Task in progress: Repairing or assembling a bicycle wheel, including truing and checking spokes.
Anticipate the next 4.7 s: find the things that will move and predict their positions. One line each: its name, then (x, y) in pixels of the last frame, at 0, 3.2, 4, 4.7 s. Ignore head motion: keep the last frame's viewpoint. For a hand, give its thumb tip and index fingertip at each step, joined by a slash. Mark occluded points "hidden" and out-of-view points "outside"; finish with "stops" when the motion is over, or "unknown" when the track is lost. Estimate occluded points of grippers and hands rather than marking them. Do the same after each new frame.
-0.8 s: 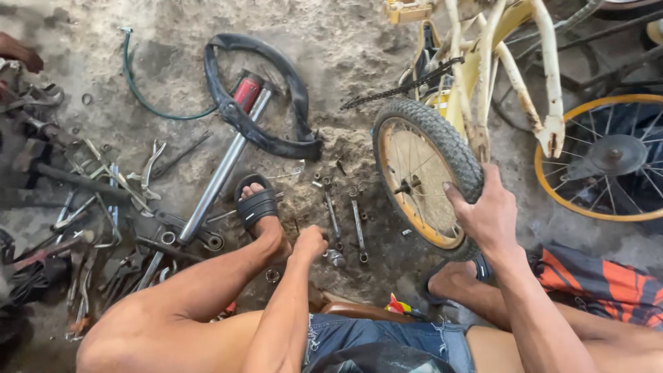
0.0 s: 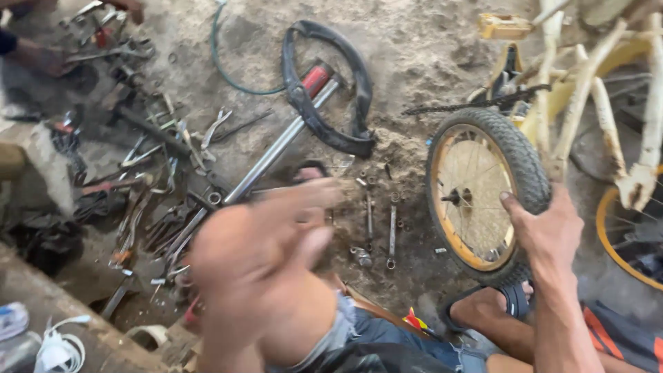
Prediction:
small bicycle wheel with black knobby tire: (485, 197) hidden (464, 205) (461, 215)
left hand: (310, 232)/(313, 199) (100, 224)/(105, 216) (411, 217)/(407, 215) (411, 225)/(411, 225)

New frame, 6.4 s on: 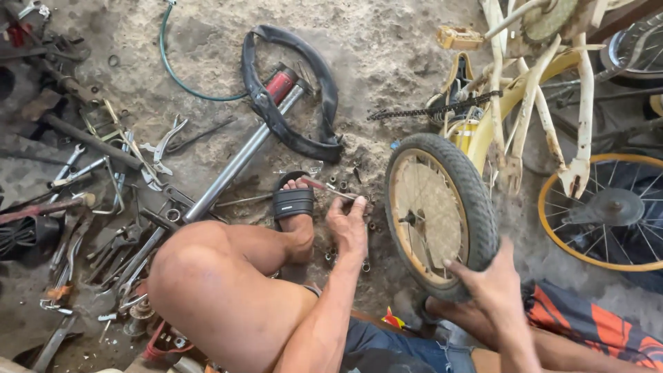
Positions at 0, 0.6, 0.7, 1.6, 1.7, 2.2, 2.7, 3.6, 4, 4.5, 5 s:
small bicycle wheel with black knobby tire: (439, 216) (440, 199) (446, 202) (434, 202) stops
red-handled screwdriver: (327, 189) (392, 202) (400, 205) (413, 217) stops
left hand: (362, 198)/(360, 198) (416, 224)/(416, 222) (426, 228)/(423, 226) (437, 237)/(436, 231) stops
right hand: (448, 260)/(491, 233) (462, 230)/(506, 187) (470, 248)/(511, 198) (456, 267)/(461, 250) (455, 268)/(459, 249) (459, 273)/(458, 254) (456, 270)/(456, 252) (456, 269)/(456, 252) (457, 269)/(458, 253) (455, 269)/(459, 250) (455, 270)/(455, 257)

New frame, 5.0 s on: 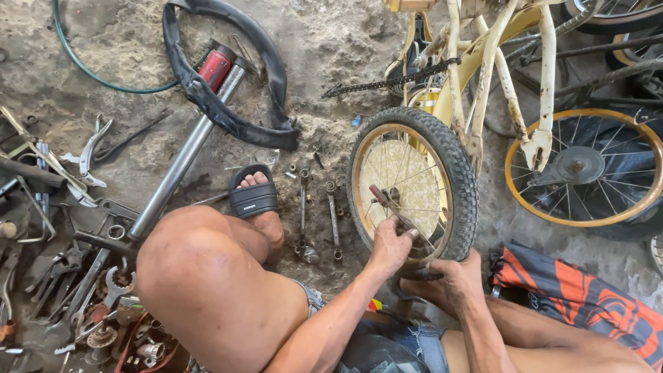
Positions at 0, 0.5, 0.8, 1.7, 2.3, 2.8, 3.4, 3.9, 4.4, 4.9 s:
small bicycle wheel with black knobby tire: (411, 192) (411, 192) (410, 192) (411, 192) (412, 194) (413, 194) (399, 186) (396, 185) (398, 187) (400, 179)
red-handled screwdriver: (393, 208) (392, 208) (393, 208) (391, 207) (392, 207) (391, 204) (370, 198) (367, 195) (369, 195) (353, 190)
left hand: (415, 232)/(413, 226) (416, 232)/(413, 224) (415, 230)/(413, 225) (416, 227)/(414, 222) (415, 229)/(414, 224) (413, 227)/(414, 222) (396, 218)/(396, 217) (394, 218)/(394, 217) (395, 220)/(396, 217) (383, 212)/(383, 211)
right hand: (433, 264)/(433, 250) (434, 264)/(434, 250) (434, 264)/(434, 251) (427, 262)/(436, 247) (428, 260)/(441, 241) (429, 262)/(433, 244) (418, 253)/(417, 226) (418, 252)/(421, 217) (420, 252)/(424, 211) (422, 246)/(424, 216)

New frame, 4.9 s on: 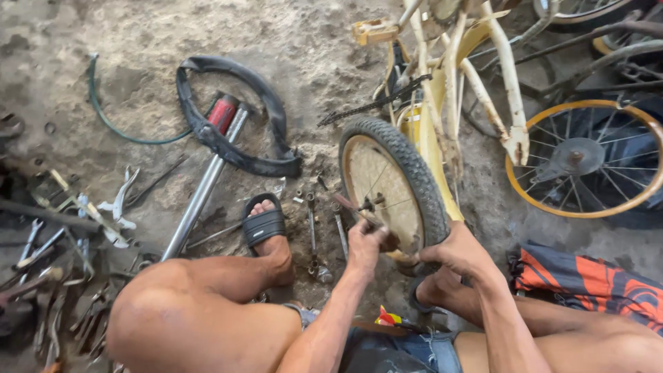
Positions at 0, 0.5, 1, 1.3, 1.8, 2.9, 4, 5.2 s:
small bicycle wheel with black knobby tire: (394, 195) (399, 193) (370, 200) (338, 204) (354, 200) (379, 191) (367, 195) (387, 200)
red-handled screwdriver: (354, 210) (327, 232) (326, 236) (325, 238) stops
long metal tire lever: (215, 235) (215, 235) (215, 235) (215, 235) (215, 235) (215, 235) (214, 215) (349, 214)
left hand: (383, 228)/(384, 227) (340, 254)/(337, 251) (326, 223)/(321, 215) (315, 209)/(311, 189) (344, 207)/(348, 179) (110, 261)/(108, 248) (197, 228)/(196, 221) (315, 239)/(314, 236)
right hand: (421, 257)/(422, 228) (417, 198)/(459, 191) (390, 199)/(412, 199) (356, 219)/(372, 215) (385, 237)/(397, 204) (389, 182)/(413, 157) (384, 203)/(402, 173) (390, 205)/(391, 187)

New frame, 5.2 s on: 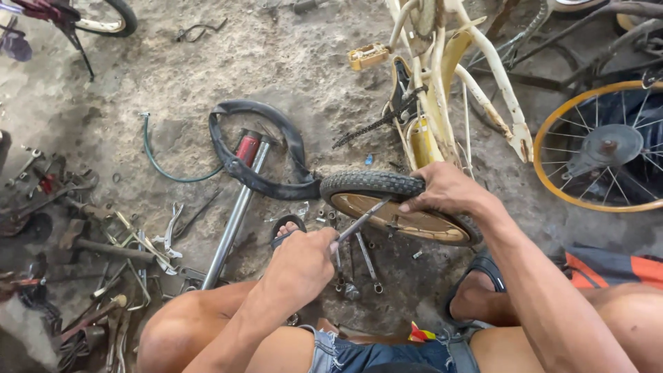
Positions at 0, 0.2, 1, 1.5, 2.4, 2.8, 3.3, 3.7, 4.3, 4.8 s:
small bicycle wheel with black knobby tire: (400, 207) (400, 206) (402, 203) (394, 213) (419, 211) (415, 213) (415, 216) (415, 218) (417, 216) (420, 222)
long metal tire lever: (358, 223) (359, 221) (374, 227) (381, 224) (377, 216) (342, 209) (317, 173) (331, 215) (381, 208) (381, 212)
left hand: (330, 248)/(330, 246) (336, 242)/(333, 243) (366, 260)/(363, 246) (375, 237)/(375, 232) (367, 213)/(371, 205) (334, 216)/(337, 208) (337, 183)/(338, 181) (353, 206)/(350, 205) (385, 214)/(387, 201) (382, 216)/(383, 208)
right hand: (403, 212)/(404, 195) (402, 212)/(407, 193) (398, 202)/(399, 172) (384, 206)/(408, 188) (427, 201)/(424, 193) (420, 202)/(420, 196) (418, 212)/(418, 198) (417, 205)/(418, 196) (424, 214)/(428, 183) (405, 199)/(418, 198)

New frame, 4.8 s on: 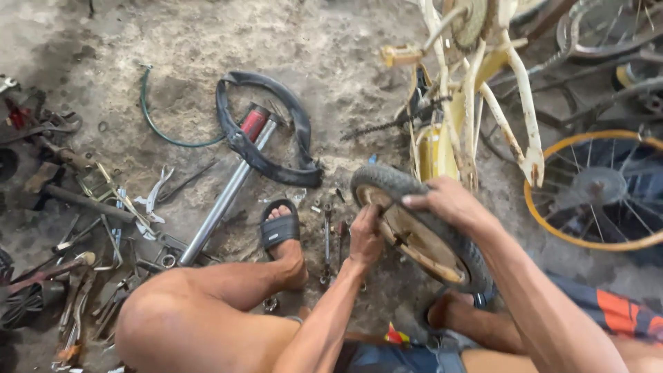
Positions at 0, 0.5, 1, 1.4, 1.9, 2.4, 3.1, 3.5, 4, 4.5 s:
small bicycle wheel with black knobby tire: (420, 228) (407, 203) (407, 207) (402, 205) (390, 206) (387, 207) (402, 200) (398, 211) (403, 217) (420, 209)
long metal tire lever: (379, 212) (389, 199) (412, 210) (393, 204) (384, 211) (377, 209) (292, 167) (331, 134) (376, 126) (382, 189)
left hand: (381, 216)/(383, 209) (382, 218)/(388, 203) (413, 220)/(411, 219) (386, 210)/(386, 198) (383, 208)/(385, 204) (371, 211)/(377, 206) (302, 167)/(310, 160) (347, 150)/(350, 151) (386, 154)/(381, 153) (381, 195)/(380, 196)
right hand: (409, 203)/(420, 204) (425, 197)/(425, 194) (426, 188)/(429, 182) (414, 181)/(420, 171) (396, 172)/(407, 167) (394, 175)/(405, 168) (411, 179)/(413, 174) (418, 209)/(419, 200) (424, 216)/(424, 207) (443, 201)/(452, 190)

